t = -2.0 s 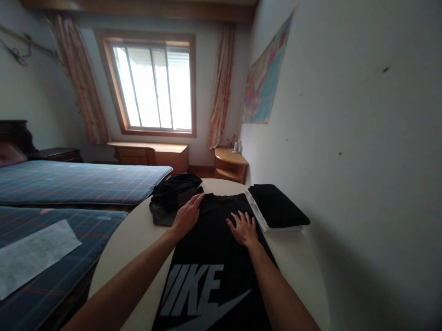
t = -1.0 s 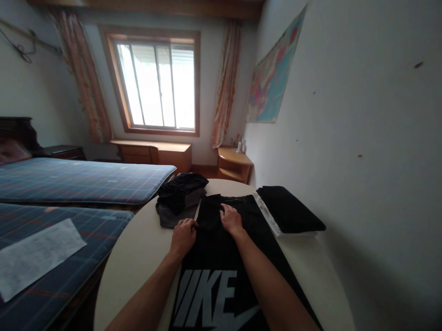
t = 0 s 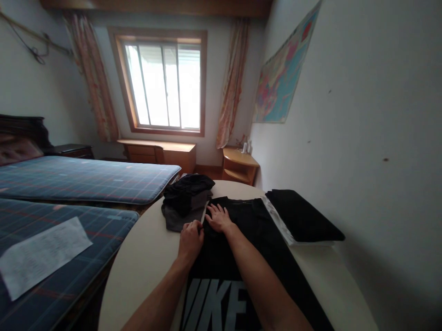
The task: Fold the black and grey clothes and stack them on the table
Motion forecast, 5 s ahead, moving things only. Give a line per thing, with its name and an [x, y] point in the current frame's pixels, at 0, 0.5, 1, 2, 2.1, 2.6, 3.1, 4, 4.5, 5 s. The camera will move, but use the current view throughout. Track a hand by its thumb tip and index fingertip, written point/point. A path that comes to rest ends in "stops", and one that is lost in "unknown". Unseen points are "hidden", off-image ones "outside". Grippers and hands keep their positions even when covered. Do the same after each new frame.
black Nike T-shirt: [238, 268] [238, 269] [240, 266] [255, 275] [253, 276] [236, 258] [238, 260] [247, 267] stops
left hand: [200, 230]/[202, 228] [204, 228]/[203, 229] [209, 233]/[209, 227] [239, 269]/[241, 249] [235, 264]/[239, 247] [214, 267]/[213, 253] [224, 266]/[228, 250] [253, 322]/[258, 316] [248, 319]/[264, 315] [260, 312]/[268, 325]
right hand: [206, 214]/[207, 207] [205, 213]/[212, 208] [213, 206]/[216, 200] [239, 244]/[237, 229] [236, 245]/[236, 229] [229, 219]/[232, 209] [241, 231]/[235, 218] [245, 245]/[239, 234] [247, 246]/[240, 242] [245, 242]/[239, 232]

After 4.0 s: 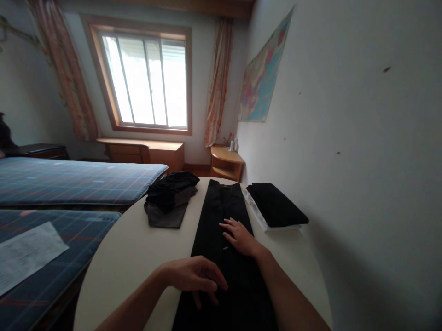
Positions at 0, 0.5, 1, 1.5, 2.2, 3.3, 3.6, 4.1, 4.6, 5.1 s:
black Nike T-shirt: [224, 252] [224, 252] [224, 252] [225, 253] [224, 252] [219, 231] [220, 226] stops
left hand: [221, 293]/[229, 290] [220, 295]/[235, 289] [231, 287]/[237, 297] [224, 285]/[233, 262] [212, 249]/[213, 236] [212, 245]/[215, 236] [213, 255]/[217, 238] [212, 281]/[220, 250] [210, 294]/[214, 274] [210, 280]/[218, 278]
right hand: [224, 234]/[220, 225] [226, 234]/[220, 231] [224, 231]/[220, 223] [225, 236]/[223, 232] [225, 237]/[227, 221] [220, 235]/[225, 221] [223, 237]/[228, 231] [223, 289]/[227, 273] [228, 281]/[227, 278] [227, 295]/[225, 276]

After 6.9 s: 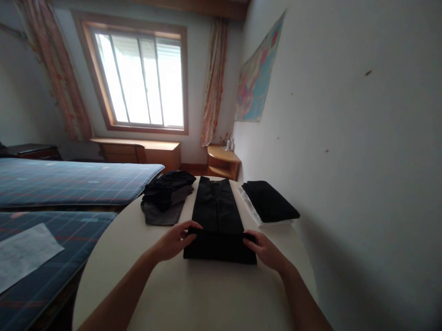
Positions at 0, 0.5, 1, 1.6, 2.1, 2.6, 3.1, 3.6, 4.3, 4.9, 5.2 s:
black Nike T-shirt: [218, 221] [217, 221] [217, 222] [219, 256] [219, 267] [218, 268] [223, 265] [218, 249] [219, 280] [219, 280] [222, 272]
left hand: [194, 235]/[199, 229] [198, 221]/[197, 210] [203, 264]/[210, 254] [205, 288]/[212, 271] [197, 320]/[202, 295] [193, 322]/[198, 300] [207, 239]/[217, 231] [213, 235]/[216, 220] [200, 256]/[199, 248] [199, 252]/[201, 247] [204, 216]/[204, 213]
right hand: [242, 239]/[240, 239] [240, 224]/[239, 215] [225, 260]/[223, 247] [232, 286]/[232, 271] [238, 317]/[235, 296] [235, 307]/[228, 300] [239, 241]/[235, 238] [225, 234]/[223, 220] [232, 256]/[231, 248] [237, 251]/[234, 249] [240, 216]/[235, 214]

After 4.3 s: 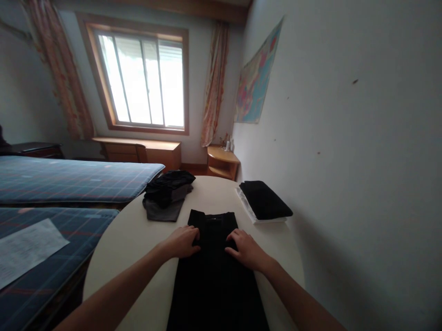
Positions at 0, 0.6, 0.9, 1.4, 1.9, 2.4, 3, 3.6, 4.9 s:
black Nike T-shirt: [215, 270] [215, 269] [217, 262] [215, 257] [215, 257] [214, 256] [214, 241] [215, 252] [213, 265]
left hand: [198, 249]/[198, 241] [197, 244]/[199, 240] [202, 211]/[202, 209] [194, 215]/[197, 207] [201, 221]/[201, 208] [200, 224]/[200, 214] [204, 231]/[207, 219] [201, 228]/[204, 221] [185, 223]/[186, 220]
right hand: [227, 249]/[227, 242] [232, 244]/[230, 242] [235, 212]/[231, 210] [230, 216]/[222, 209] [220, 218]/[222, 209] [218, 230]/[218, 216] [209, 248]/[208, 230] [219, 235]/[216, 226] [229, 220]/[232, 216]

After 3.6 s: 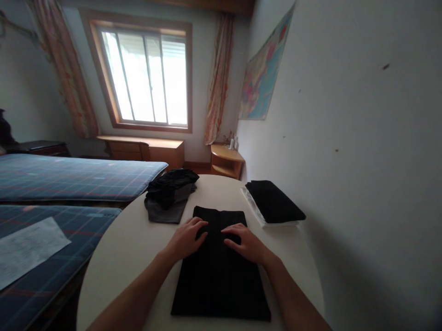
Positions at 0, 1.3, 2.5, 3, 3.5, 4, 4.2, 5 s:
black Nike T-shirt: [220, 259] [219, 272] [219, 250] [218, 258] [216, 258] [218, 257] [219, 262] [218, 266]
left hand: [205, 232]/[209, 225] [189, 225]/[189, 223] [189, 227]/[187, 223] [182, 264]/[179, 260] [196, 269]/[206, 248] [194, 270]/[203, 265] [195, 274]/[205, 270] [213, 259]/[216, 235]
right hand: [225, 241]/[221, 230] [235, 223]/[238, 218] [251, 234]/[254, 229] [260, 282]/[249, 266] [225, 289]/[219, 252] [221, 290]/[216, 262] [220, 266]/[220, 260] [219, 256]/[223, 235]

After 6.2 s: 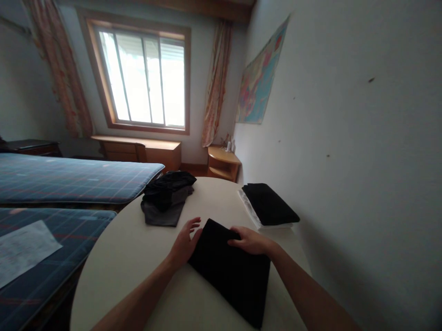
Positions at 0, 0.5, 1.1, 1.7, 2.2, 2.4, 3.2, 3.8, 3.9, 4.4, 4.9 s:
black Nike T-shirt: [231, 266] [256, 214] [269, 201] stops
crumpled black garment: [168, 187] [168, 187] [168, 187] [168, 187] [168, 187] [168, 187] [168, 188] [184, 194] [196, 205] [206, 235] [211, 258]
left hand: [200, 229]/[200, 220] [200, 242]/[202, 229] [199, 243]/[201, 229] [200, 243]/[202, 229] [200, 242]/[202, 229] [200, 242]/[203, 229] [167, 211]/[166, 202] [203, 212]/[209, 192] [211, 227]/[219, 209] [203, 242]/[206, 226] [193, 235]/[195, 222]
right hand: [229, 243]/[227, 237] [253, 200]/[251, 197] [267, 188]/[273, 184] [256, 199]/[265, 194] [219, 223]/[225, 213] [214, 230]/[219, 219] [215, 231]/[220, 220] [219, 230]/[221, 219] [223, 226]/[223, 217] [222, 223]/[227, 211] [223, 233]/[222, 221]

